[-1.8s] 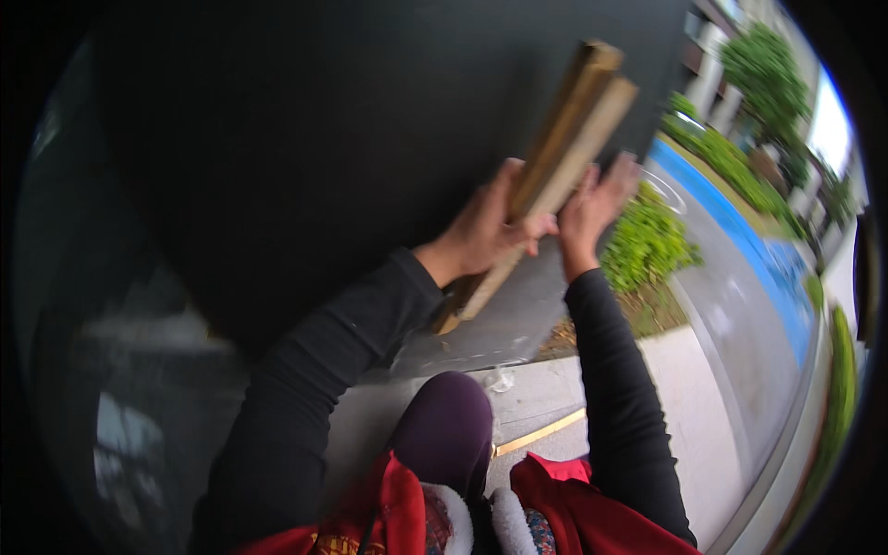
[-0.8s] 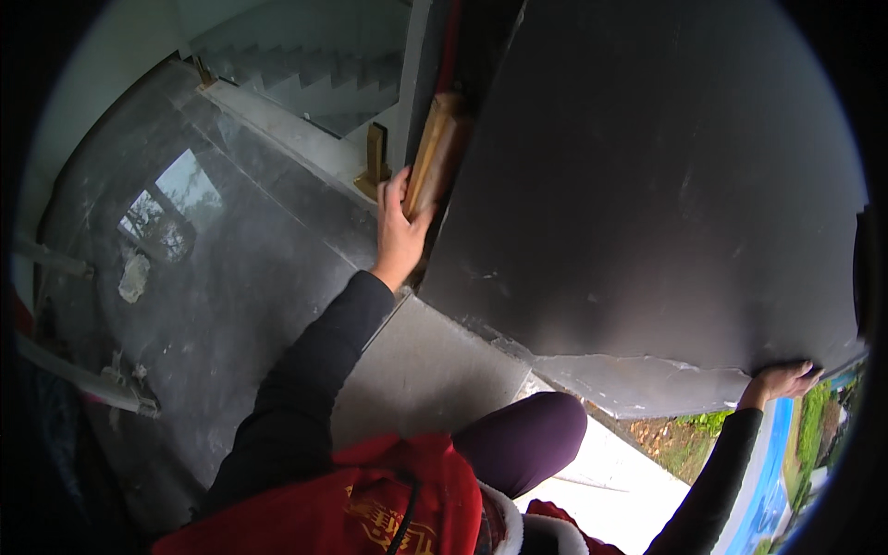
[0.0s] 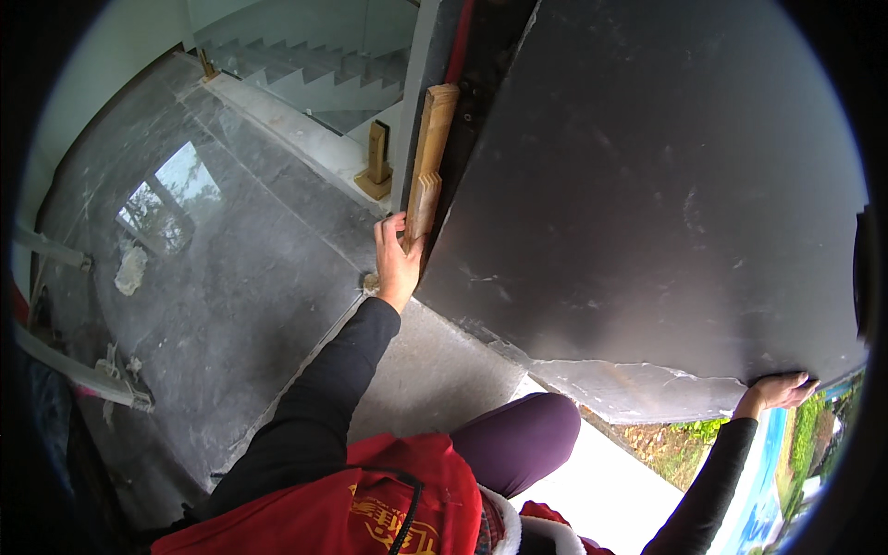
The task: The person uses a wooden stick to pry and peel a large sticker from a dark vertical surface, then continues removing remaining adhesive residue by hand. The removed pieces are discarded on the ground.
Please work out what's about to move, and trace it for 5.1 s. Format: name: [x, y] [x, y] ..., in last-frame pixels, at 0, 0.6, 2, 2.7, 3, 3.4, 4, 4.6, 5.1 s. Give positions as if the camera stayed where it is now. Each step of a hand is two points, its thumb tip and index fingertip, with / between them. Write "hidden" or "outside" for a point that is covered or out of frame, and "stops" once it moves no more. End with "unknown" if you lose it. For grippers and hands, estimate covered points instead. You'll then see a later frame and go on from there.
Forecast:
short wooden stick: [422, 215] [436, 214] [433, 215] [432, 223] [432, 223] [432, 223] [432, 223] [432, 223] [346, 304]
dark door: [652, 194] [646, 232] [634, 220] [614, 234] [615, 235] [611, 236] [609, 238] [659, 264] [676, 357]
small brown stone: [369, 283] hidden hidden [399, 287] [408, 286] [427, 280] [431, 279] [407, 286] [407, 286]
left hand: [420, 235]/[404, 212] [457, 245]/[448, 221] [439, 242]/[420, 220] [403, 295]/[390, 274] [411, 295]/[407, 278] [427, 283]/[422, 273] [436, 280]/[424, 274] [449, 305]/[439, 295] [425, 352]/[414, 338]
right hand: [811, 371]/[819, 381] [793, 360]/[803, 367] [795, 365]/[805, 369] [779, 360]/[790, 367] [777, 356]/[789, 364] [775, 353]/[787, 362] [768, 353]/[780, 360] [794, 383]/[801, 384] [766, 488]/[781, 491]

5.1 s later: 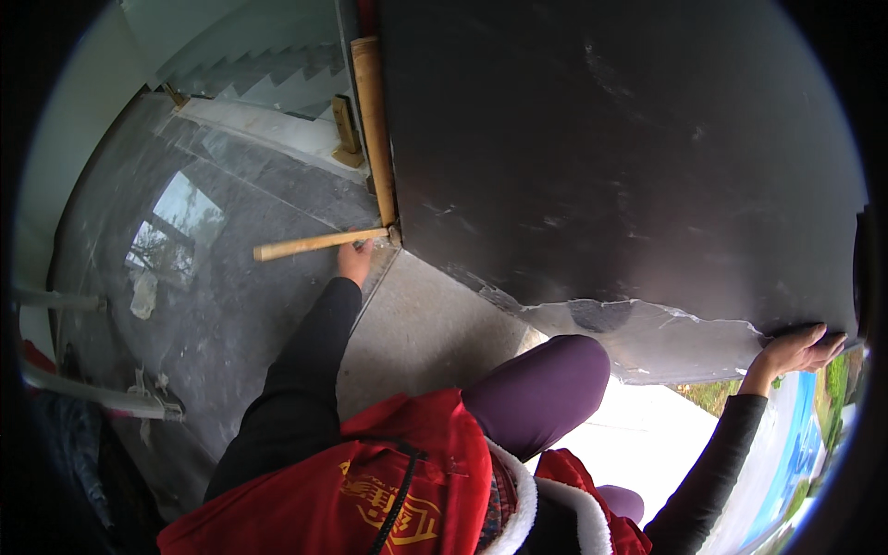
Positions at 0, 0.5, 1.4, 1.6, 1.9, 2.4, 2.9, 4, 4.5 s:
long wooden stick: [376, 135] [376, 135] [244, 175] [276, 245] stops
short wooden stick: [319, 243] [334, 244] [263, 236] [246, 281] stops
dark door: [617, 160] [634, 141] [514, 88] [507, 91] [508, 102] [501, 114] [523, 127] [627, 244] hidden
small brown stone: [394, 237] [394, 237] [394, 237] [363, 215] [362, 207] [371, 203] [374, 214] [408, 241] [408, 241]
left hand: [368, 243]/[358, 233] [382, 226]/[360, 202] [263, 183]/[238, 173] [341, 211]/[331, 192] [345, 197]/[337, 196] [357, 194]/[349, 191] [362, 212]/[355, 209] [395, 260]/[397, 256] [430, 312]/[430, 307]
right hand: [824, 321]/[845, 332] [837, 309]/[856, 318] [796, 242]/[838, 259] [765, 218]/[814, 238] [738, 202]/[789, 218] [706, 190]/[753, 200] [754, 241]/[795, 249] [774, 467]/[798, 448] unknown

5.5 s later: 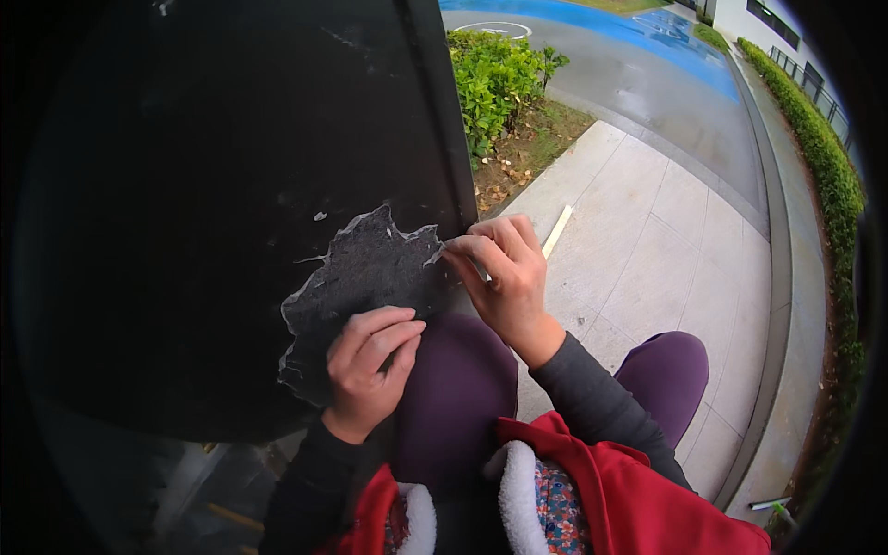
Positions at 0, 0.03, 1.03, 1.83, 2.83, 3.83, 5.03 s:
translucent plastic sticker film: [364, 277] [372, 270] [553, 323] [554, 334] [500, 283] [227, 352] [189, 370]
left hand: [410, 333]/[416, 323] [415, 318]/[425, 308] [570, 249]/[576, 241] [569, 262]/[569, 256] [490, 338]/[497, 335] [239, 377]/[225, 371] [175, 337]/[156, 335]
right hand: [453, 257]/[459, 242] [460, 251]/[465, 238] [570, 258]/[580, 253] [565, 270]/[586, 254] [536, 274]/[562, 247] [252, 314]/[229, 295] [189, 319]/[175, 313]

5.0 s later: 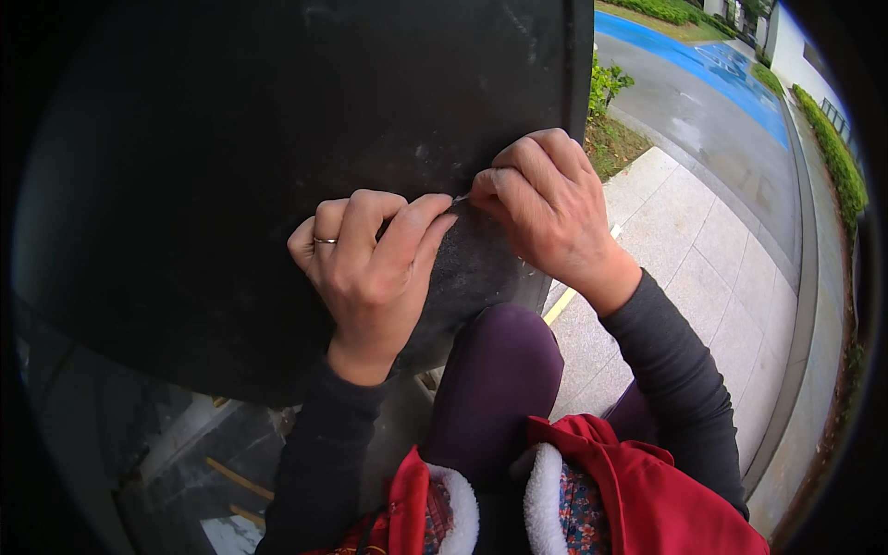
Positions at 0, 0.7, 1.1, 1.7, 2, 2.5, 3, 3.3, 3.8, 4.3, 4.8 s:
translucent plastic sticker film: [465, 257] [513, 257] [528, 229] [531, 224] [525, 225] [526, 227] [576, 229] [573, 228] [525, 192] [532, 211] [530, 207]
left hand: [439, 218]/[443, 201] [491, 201]/[492, 199] [502, 199]/[509, 190] [505, 201]/[508, 194] [506, 210]/[517, 196] [506, 201]/[511, 202] [555, 215]/[566, 212] [541, 220]/[556, 213] [498, 191]/[509, 184] [502, 208]/[516, 196] [509, 196]/[531, 186]
right hand: [487, 198]/[487, 183] [528, 207]/[519, 185] [546, 208]/[549, 188] [550, 199]/[541, 179] [553, 215]/[544, 191] [551, 225]/[560, 209] [596, 232]/[610, 218] [583, 226]/[598, 209] [550, 202]/[555, 174] [556, 185]/[545, 166] [557, 209]/[554, 188]

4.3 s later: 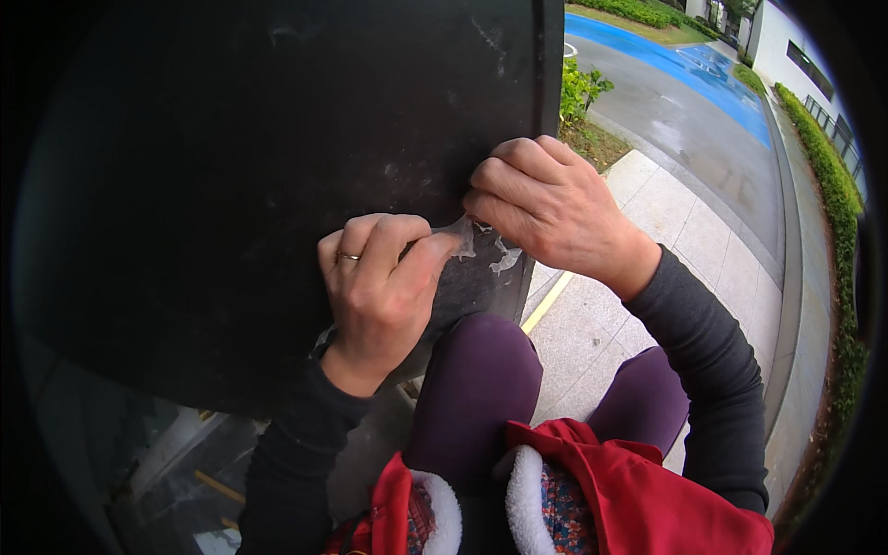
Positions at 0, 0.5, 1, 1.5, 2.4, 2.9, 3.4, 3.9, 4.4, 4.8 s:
translucent plastic sticker film: [468, 250] [470, 243] [466, 234] [464, 253] [459, 257] [491, 262] [493, 264] [440, 279] [455, 264] [382, 285]
left hand: [438, 247]/[449, 237] [449, 231]/[469, 221] [465, 256]/[485, 248] [433, 250]/[443, 246] [424, 224]/[434, 218] [475, 237]/[480, 240] [499, 233]/[519, 225] [428, 240]/[436, 234] [441, 288]/[443, 283] [351, 301]/[345, 283]
right hand: [495, 221]/[481, 202] [498, 242]/[493, 222] [498, 248]/[492, 230] [478, 282]/[480, 268] [481, 269]/[486, 266] [506, 263]/[522, 224] [516, 248]/[532, 244] [489, 273]/[497, 263] [479, 269]/[495, 242] [406, 270]/[400, 255]

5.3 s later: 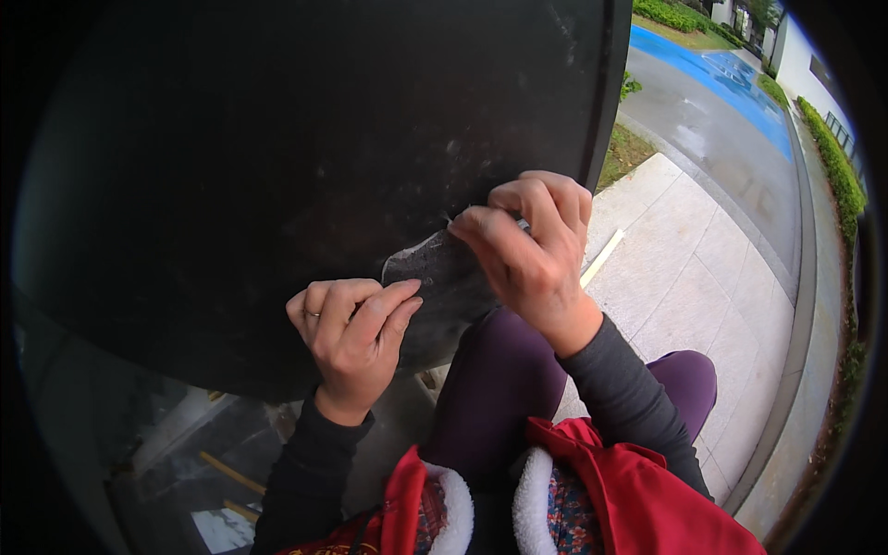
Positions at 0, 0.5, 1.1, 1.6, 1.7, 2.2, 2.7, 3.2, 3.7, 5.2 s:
translucent plastic sticker film: [433, 266] [431, 255] [362, 271] [384, 275] [387, 276] [392, 269] [429, 257] [494, 249] [519, 232] [562, 271]
left hand: [415, 296]/[413, 282] [427, 289]/[417, 240] [367, 319]/[354, 282] [397, 325]/[389, 290] unknown
right hand: [467, 230]/[470, 216] [437, 241]/[459, 225] [385, 241]/[386, 236] [408, 235]/[410, 225] [418, 230]/[419, 228] [426, 248]/[426, 231] [444, 245]/[451, 235] [511, 229]/[519, 210] [543, 247]/[551, 218] [579, 254]/[574, 234]

